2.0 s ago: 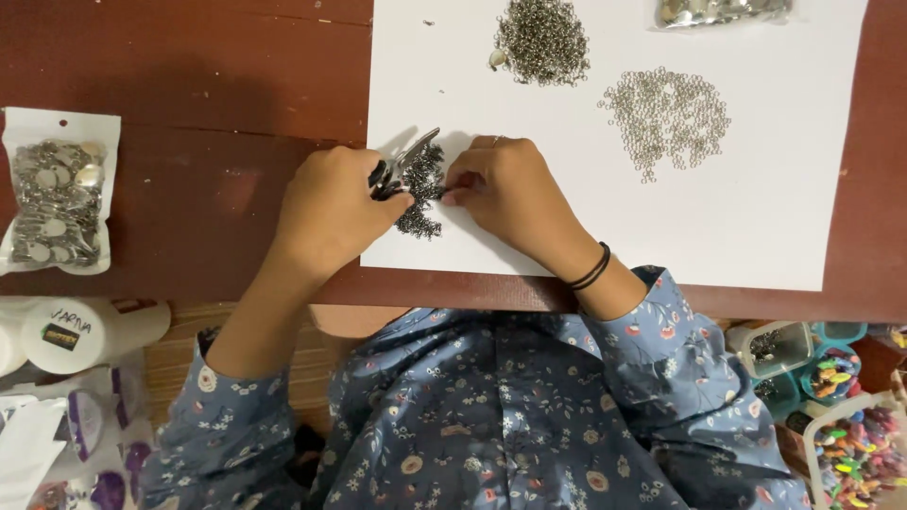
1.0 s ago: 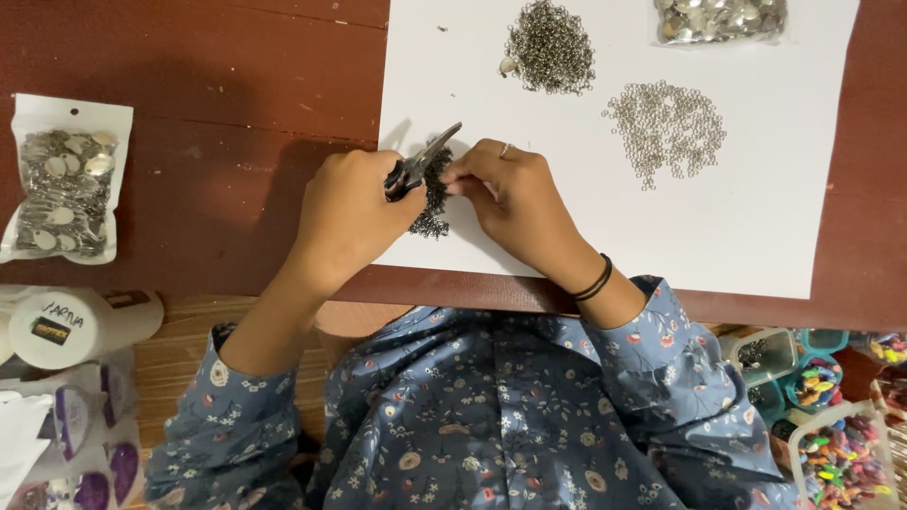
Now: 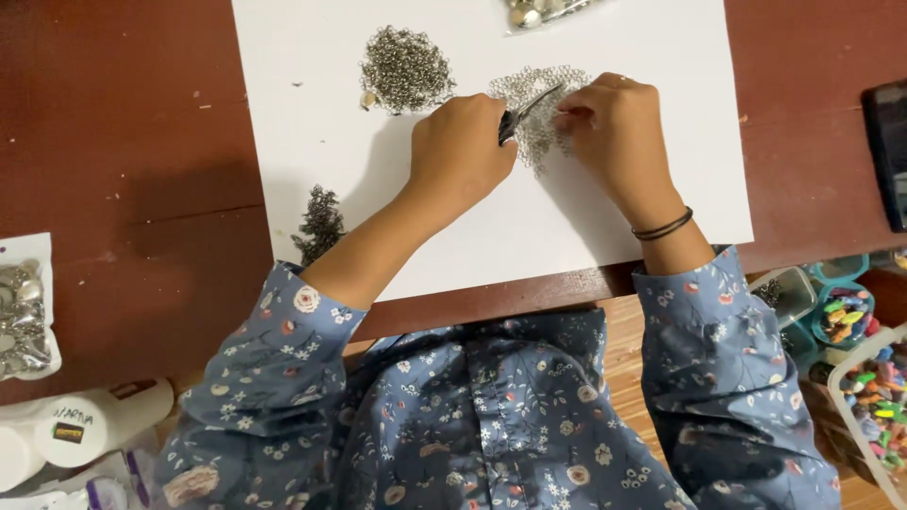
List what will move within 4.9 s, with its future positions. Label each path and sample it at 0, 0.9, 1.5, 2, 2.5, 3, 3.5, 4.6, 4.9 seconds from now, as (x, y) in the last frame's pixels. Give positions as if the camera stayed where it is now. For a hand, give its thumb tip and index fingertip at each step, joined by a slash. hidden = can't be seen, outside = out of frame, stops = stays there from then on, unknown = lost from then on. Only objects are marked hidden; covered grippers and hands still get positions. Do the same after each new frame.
black-handled pliers: (516, 118) (528, 108) (524, 80) (545, 92) (528, 98) (431, 172) (432, 170) (408, 186) (401, 206)
left hand: (500, 143)/(488, 149) (522, 129)/(498, 138) (523, 109)/(494, 112) (521, 115)/(510, 112) (536, 121)/(507, 128) (433, 183)/(449, 183) (435, 180)/(450, 191) (407, 193)/(428, 191) (397, 218)/(417, 202)
right hand: (576, 114)/(558, 113) (567, 134)/(550, 130) (595, 102)/(574, 89) (570, 115)/(560, 113) (582, 112)/(557, 105) (546, 106)/(531, 110) (568, 105)/(544, 106) (449, 152)/(450, 147) (444, 152)/(448, 151)

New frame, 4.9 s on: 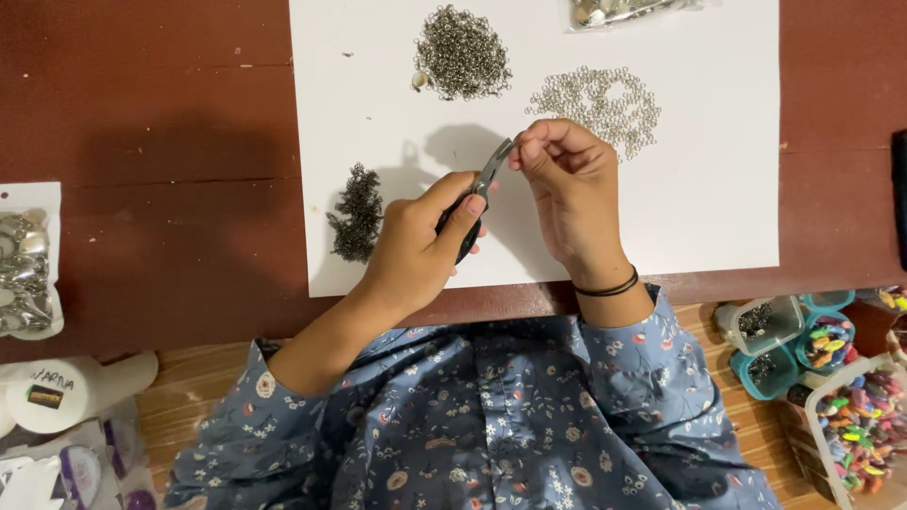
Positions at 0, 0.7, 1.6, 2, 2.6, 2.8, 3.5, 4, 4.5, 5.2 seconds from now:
black-handled pliers: (478, 188) (489, 200) (488, 202) (489, 204) (483, 206) (483, 205) (487, 216) (488, 202) stops
tiny dark metal eye pin: (513, 146) (525, 160) (525, 167) (523, 169) (528, 161) (525, 162) (532, 171) stops
left hand: (474, 201)/(492, 186) (487, 207)/(505, 210) (482, 214)/(490, 213) (480, 213)/(486, 229) (479, 209)/(488, 234) (479, 209)/(488, 234) (484, 218)/(485, 252) (478, 215)/(483, 209) (475, 215)/(479, 202) (481, 220)/(480, 223)
right hand: (521, 141)/(524, 140) (526, 156)/(536, 152) (520, 168)/(523, 160) (516, 173)/(520, 165) (527, 161)/(540, 148) (525, 163)/(540, 150) (529, 167)/(534, 154) (531, 168)/(536, 129) (532, 169)/(539, 125) (532, 171)/(535, 118)

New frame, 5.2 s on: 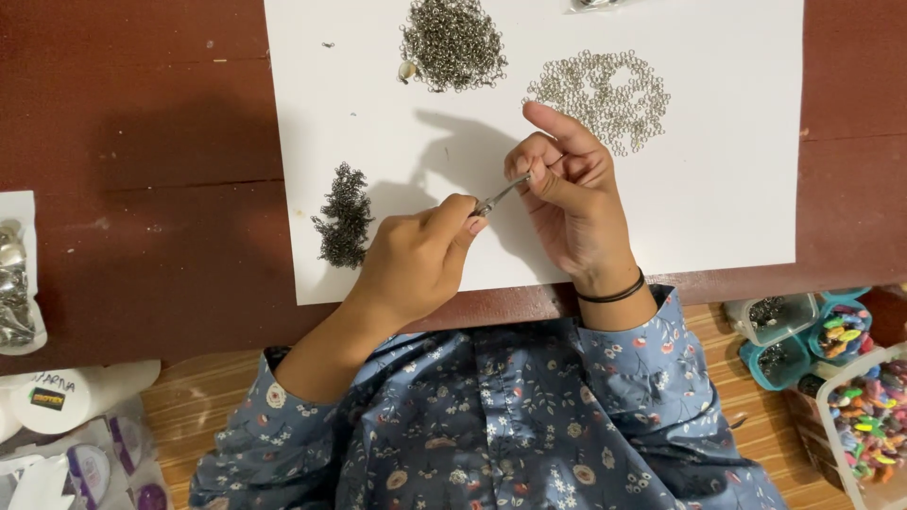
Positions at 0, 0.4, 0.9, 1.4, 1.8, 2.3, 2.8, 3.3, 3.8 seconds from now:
black-handled pliers: (482, 208) (479, 207) (476, 203) (478, 204) (477, 205) (473, 200) (465, 180) (578, 105) (614, 72)
left hand: (475, 221)/(474, 223) (471, 217)/(471, 229) (468, 215)/(470, 219) (469, 217)/(470, 212) (468, 212)/(470, 229) (466, 211)/(465, 223) (458, 195)/(469, 214) (593, 133)/(553, 132) (595, 98)/(583, 93)
right hand: (528, 167)/(532, 110) (524, 166)/(526, 108) (524, 164)/(529, 106) (523, 163)/(530, 103) (522, 163)/(530, 102) (520, 162)/(529, 105) (570, 145)/(576, 129) (719, 94)/(711, 101) (673, 80)/(679, 80)

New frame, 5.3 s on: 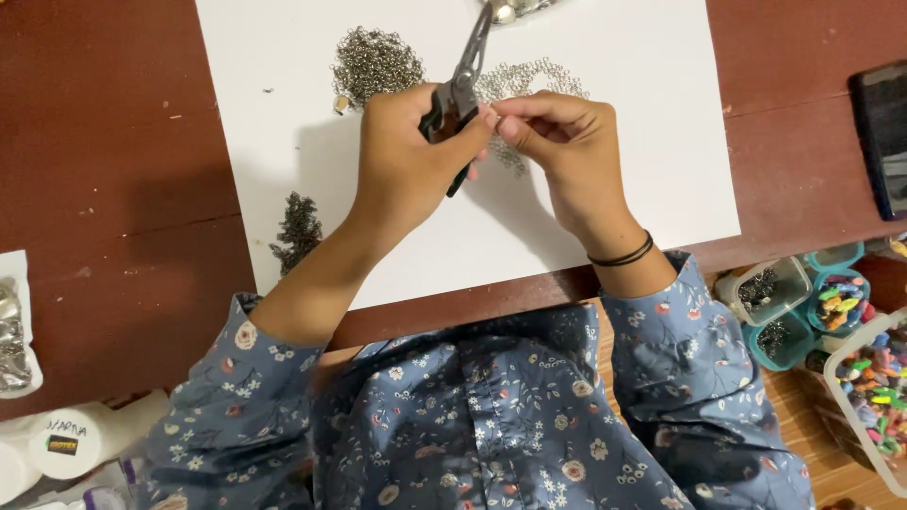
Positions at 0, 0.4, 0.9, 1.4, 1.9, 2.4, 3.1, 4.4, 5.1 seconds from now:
black-handled pliers: (456, 99) (399, 152) (358, 156) (412, 195) (411, 197) stops
tiny dark metal eye pin: hidden hidden hidden (446, 134) (449, 143) (449, 146) (444, 150) (436, 156) (436, 152)
left hand: (494, 114)/(486, 135) (417, 154)/(413, 178) (374, 164)/(384, 160) (411, 211)/(428, 198) (410, 213)/(427, 200) (404, 210)/(419, 222) (400, 211)/(411, 230) (405, 216)/(402, 227) (405, 215)/(406, 221)
right hand: (498, 125)/(496, 103) (430, 157)/(430, 139) (425, 135)/(425, 138) (444, 130)/(450, 130) (446, 142)/(455, 137) (447, 149)/(451, 141) (438, 153)/(441, 147) (433, 161)/(431, 147) (435, 160)/(434, 147)

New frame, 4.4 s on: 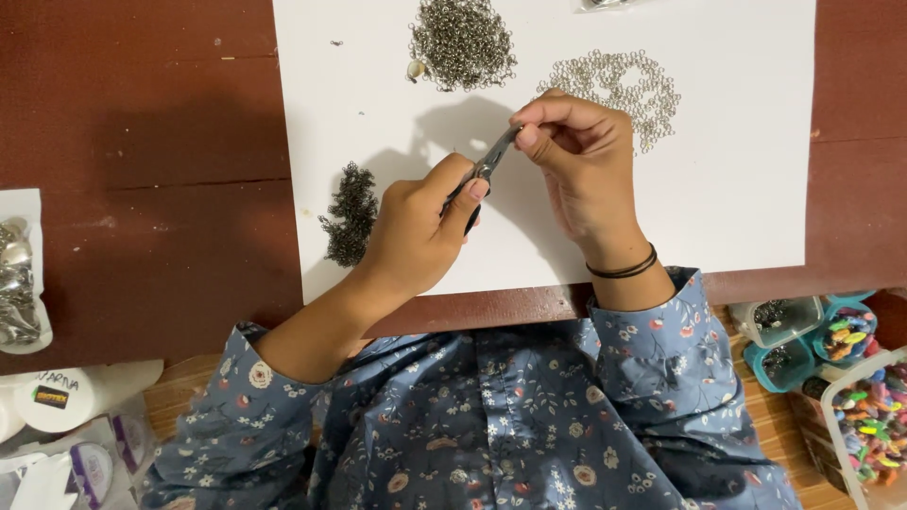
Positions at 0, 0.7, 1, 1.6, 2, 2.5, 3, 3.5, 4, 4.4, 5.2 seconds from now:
black-handled pliers: (479, 170) (481, 170) (479, 171) (476, 167) (478, 169) (476, 171) (476, 172) (477, 176) (469, 173) (459, 184) (467, 169)
left hand: (479, 186)/(469, 198) (479, 185)/(473, 192) (480, 185)/(473, 200) (475, 179)/(472, 196) (477, 181)/(472, 199) (476, 183)/(468, 204) (476, 182)/(467, 205) (481, 188)/(463, 213) (474, 183)/(456, 210) (466, 194)/(453, 218) (455, 190)/(444, 184)
right hand: (514, 132)/(516, 118) (517, 132)/(518, 118) (516, 134)/(519, 116) (525, 127)/(537, 107) (525, 125)/(538, 102) (532, 124)/(549, 85) (524, 122)/(541, 81) (524, 125)/(543, 81) (513, 125)/(531, 76) (513, 125)/(547, 71) (521, 126)/(558, 30)

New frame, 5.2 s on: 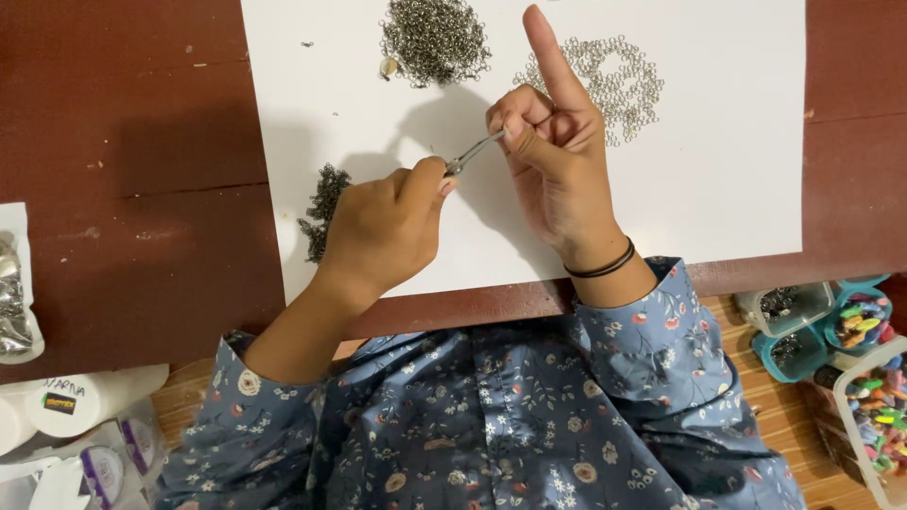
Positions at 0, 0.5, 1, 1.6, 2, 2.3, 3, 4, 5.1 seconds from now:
black-handled pliers: (453, 167) (456, 170) (453, 177) (455, 171) (434, 140) (444, 128) outside (310, 147) (320, 174)
tiny dark metal eye pin: (505, 130) (506, 127) (503, 129) (505, 124) (482, 123) hidden hidden hidden hidden
left hand: (443, 190)/(432, 184) (450, 190)/(440, 187) (455, 190)/(447, 204) (451, 188)/(436, 197) (433, 156)/(428, 167) (463, 144)/(445, 151) (446, 21)/(412, 28) (321, 169)/(295, 198) (338, 181)/(308, 222)
right hand: (500, 122)/(536, 22) (499, 125)/(541, 21) (497, 128)/(542, 20) (500, 126)/(554, 20) (484, 115)/(554, 6) (466, 124)/(513, 2) outside (408, 189)/(391, 156) (372, 191)/(362, 184)

